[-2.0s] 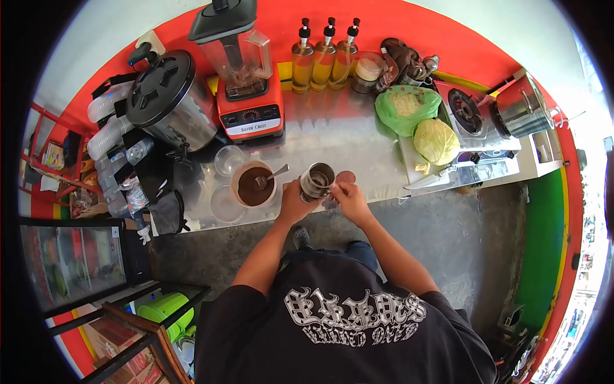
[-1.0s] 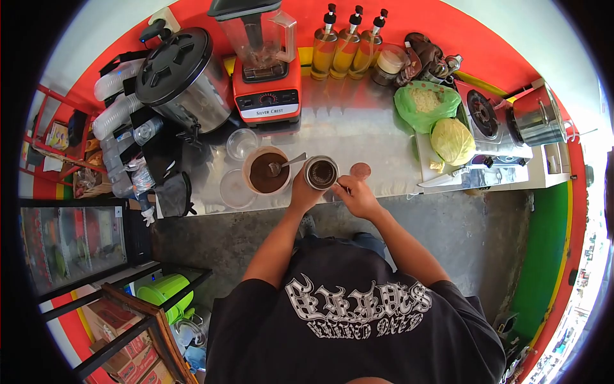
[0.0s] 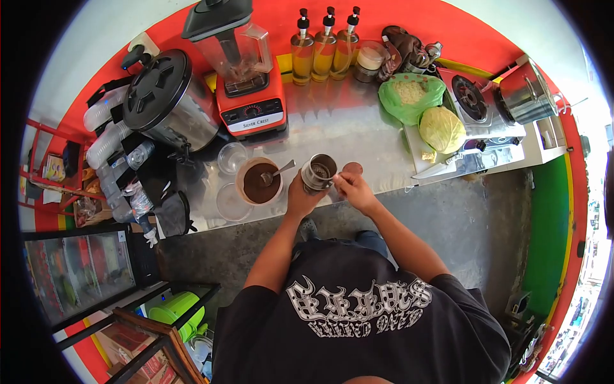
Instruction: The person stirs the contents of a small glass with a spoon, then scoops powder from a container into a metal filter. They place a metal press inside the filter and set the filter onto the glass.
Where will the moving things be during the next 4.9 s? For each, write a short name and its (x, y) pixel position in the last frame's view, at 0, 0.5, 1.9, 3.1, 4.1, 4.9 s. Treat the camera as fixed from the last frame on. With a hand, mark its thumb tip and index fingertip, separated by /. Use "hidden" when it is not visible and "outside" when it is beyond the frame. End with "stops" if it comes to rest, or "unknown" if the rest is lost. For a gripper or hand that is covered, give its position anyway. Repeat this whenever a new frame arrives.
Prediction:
right hand: (334, 173)/(338, 187) (338, 168)/(339, 184) (324, 189)/(338, 196) (329, 181)/(341, 192) stops

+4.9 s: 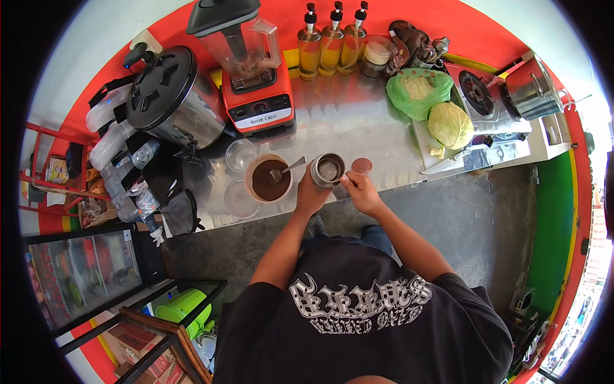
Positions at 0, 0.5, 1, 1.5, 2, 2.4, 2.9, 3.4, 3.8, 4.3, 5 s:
metal coffee filter: (328, 170) (328, 169) (324, 171) (331, 172) (372, 169) (392, 174) (387, 180) (346, 192) (341, 192) (338, 180) (337, 176)
left hand: (337, 181)/(322, 160) (334, 177)/(319, 156) (334, 178)/(319, 157) (335, 181)/(321, 160) (358, 179)/(341, 158) (370, 183)/(350, 159) (365, 182)/(347, 156) (349, 189)/(333, 158) (349, 201)/(339, 165) (345, 194)/(334, 160) (338, 188)/(323, 157)
right hand: (340, 174)/(350, 185) (339, 175)/(349, 184) (335, 178)/(344, 185) (338, 179)/(348, 185) (371, 173)/(374, 176) (387, 175)/(387, 176) (382, 184)/(387, 181) (359, 191)/(370, 192) (353, 188)/(368, 197) (351, 175)/(362, 186) (350, 175)/(350, 174)

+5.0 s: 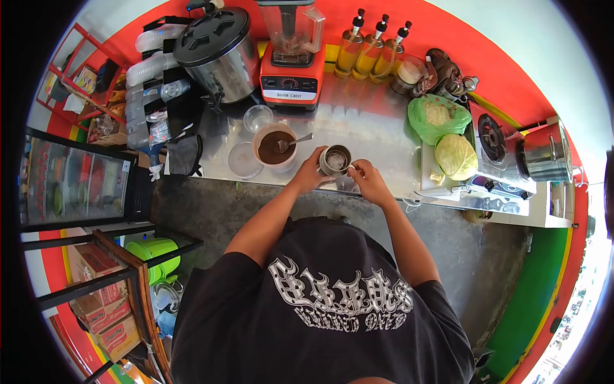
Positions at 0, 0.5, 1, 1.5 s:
left hand: (335, 177)/(331, 145) (308, 182)/(306, 160) (257, 167)/(249, 153) (262, 168)/(252, 150)
right hand: (349, 167)/(350, 167) (348, 155)/(353, 140) (297, 140)/(301, 132) (294, 128)/(295, 132)

